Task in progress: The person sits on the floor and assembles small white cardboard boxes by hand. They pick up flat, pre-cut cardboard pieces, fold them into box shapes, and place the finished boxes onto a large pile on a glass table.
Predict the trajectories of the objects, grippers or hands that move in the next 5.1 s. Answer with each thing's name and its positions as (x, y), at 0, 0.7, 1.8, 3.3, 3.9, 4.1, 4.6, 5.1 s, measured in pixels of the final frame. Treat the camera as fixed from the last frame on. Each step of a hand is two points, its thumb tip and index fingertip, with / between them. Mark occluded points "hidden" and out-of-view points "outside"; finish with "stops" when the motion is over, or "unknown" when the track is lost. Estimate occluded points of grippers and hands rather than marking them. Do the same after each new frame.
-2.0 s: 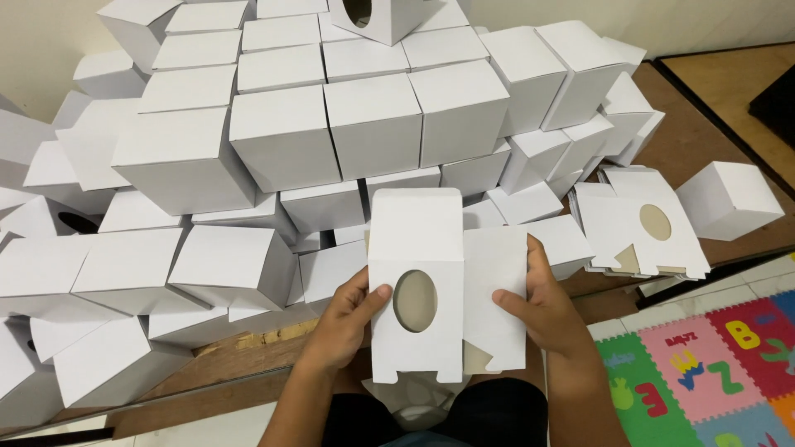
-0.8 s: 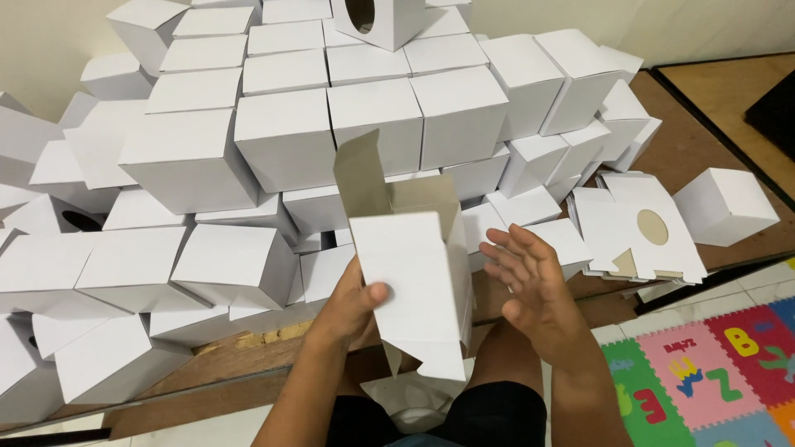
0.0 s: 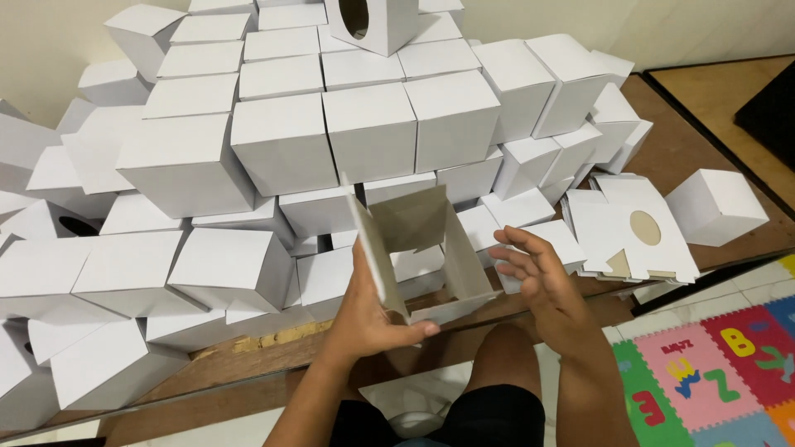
white cardboard box with oval window: (420, 255) (417, 260) (445, 259) (442, 241) (437, 252) (438, 254) (433, 263) (440, 274)
left hand: (437, 329)/(371, 217) (356, 245)/(413, 231) (422, 277)/(406, 218) (447, 256)/(404, 168) (403, 259)/(425, 212) (401, 254)/(433, 217) (404, 236)/(437, 208) (441, 239)/(457, 228)
right hand: (528, 282)/(509, 229) (504, 330)/(505, 255) (494, 220)/(468, 200) (472, 267)/(475, 195) (463, 247)/(482, 193) (460, 255)/(475, 193) (491, 267)/(476, 213) (465, 275)/(463, 222)

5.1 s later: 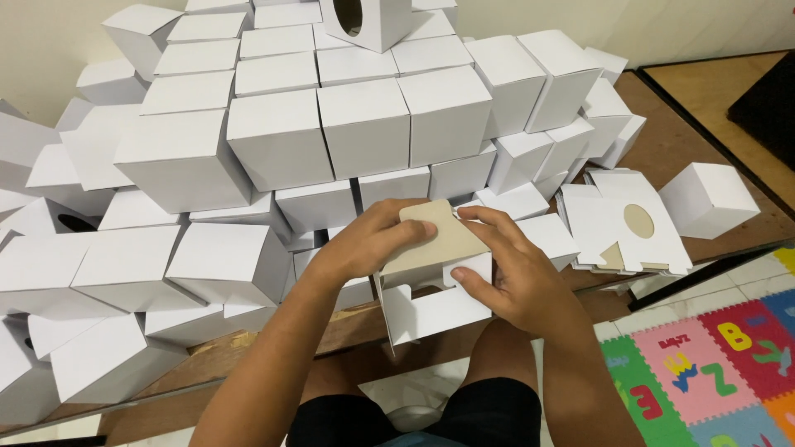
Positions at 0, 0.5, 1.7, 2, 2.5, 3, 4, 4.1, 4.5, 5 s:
white cardboard box with oval window: (432, 271) (460, 218) (417, 245) (421, 232) (420, 221) (424, 222) (428, 230) (429, 230) (425, 225) (435, 244)
left hand: (433, 236)/(449, 225) (324, 181)/(334, 141) (433, 268)/(422, 278) (441, 258)/(428, 268) (438, 243)/(422, 259) (426, 242)/(412, 258) (417, 231)/(422, 268) (416, 231)/(421, 269) (426, 229)/(423, 268) (439, 266)/(434, 273)
right hand: (457, 271)/(454, 220) (499, 221)/(497, 184) (453, 278)/(448, 221) (457, 260)/(450, 203) (459, 238)/(448, 196) (451, 245)/(440, 195) (454, 273)/(477, 266) (456, 269)/(483, 268) (446, 261)/(477, 248) (447, 269)/(489, 215)

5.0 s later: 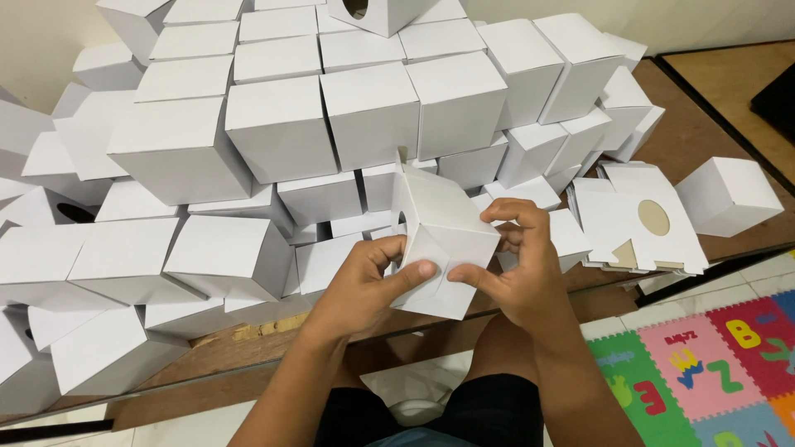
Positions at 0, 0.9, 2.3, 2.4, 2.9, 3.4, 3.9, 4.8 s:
white cardboard box with oval window: (441, 242) (437, 227) (420, 220) (424, 217) (431, 224) stops
left hand: (445, 266)/(440, 273) (426, 287)/(437, 264) (392, 197)/(389, 178) (396, 194)/(391, 176) (394, 194)/(402, 175) (405, 227)/(390, 204) (403, 225)/(393, 204) (392, 213)/(392, 203)
right hand: (454, 268)/(499, 212) (476, 243)/(501, 184) (459, 223)/(461, 218) (469, 224)/(470, 217) (443, 238)/(425, 211) (442, 239)/(421, 218) (442, 242)/(420, 224) (439, 255)/(423, 219)

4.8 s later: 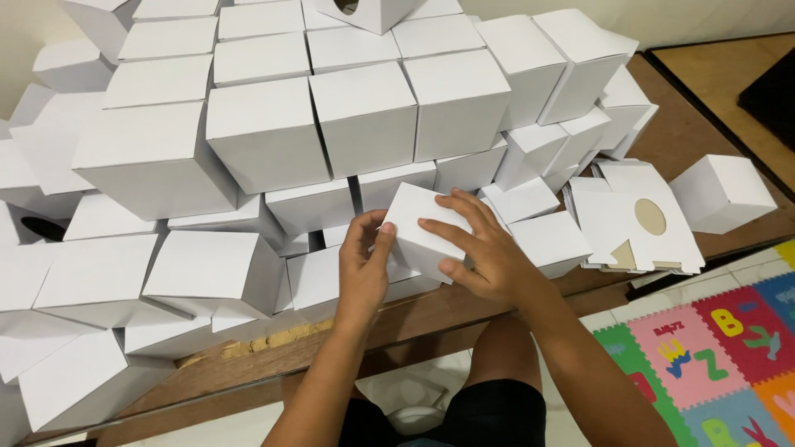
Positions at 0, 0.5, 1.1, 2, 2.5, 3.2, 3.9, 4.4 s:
white cardboard box with oval window: (426, 232) (473, 240) (661, 245) (635, 142) stops
white cardboard box blank with oval window: (638, 220) (638, 220) (638, 220) (638, 220) (649, 218) (642, 273) (351, 300) (390, 292)
left hand: (389, 224)/(389, 212) (429, 227)/(436, 216) (600, 259)/(596, 239) (594, 273)/(589, 251) (595, 280)/(595, 254) (538, 306)/(533, 248) (396, 249)/(400, 211) (409, 339)/(379, 229)
right hand: (441, 266)/(421, 228) (464, 294)/(520, 221) (659, 278)/(732, 264) (626, 161)/(677, 143) (593, 245)/(608, 233) (730, 321)/(719, 301) (404, 431)/(394, 293) (395, 429)/(412, 281)

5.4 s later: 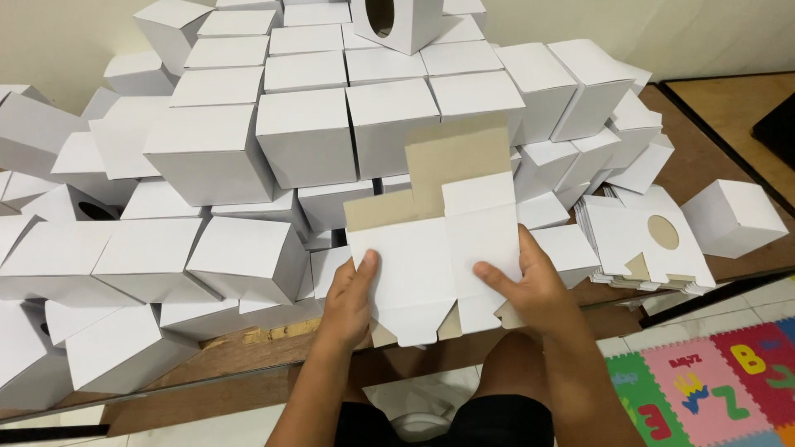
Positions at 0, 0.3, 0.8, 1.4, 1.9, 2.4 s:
white cardboard box blank with oval window: (437, 248) (456, 234) (469, 249) (472, 281) (480, 284) (486, 266)
left hand: (363, 249)/(400, 255) (375, 235)/(401, 231) (496, 341)/(431, 245) (403, 313)/(421, 262) (440, 270)/(440, 265) (460, 256)/(462, 256)
right hand: (474, 264)/(481, 243) (508, 304)/(490, 240) (474, 303)/(478, 237) (469, 282)/(461, 260) (491, 237)/(467, 213) (494, 260)/(489, 206)

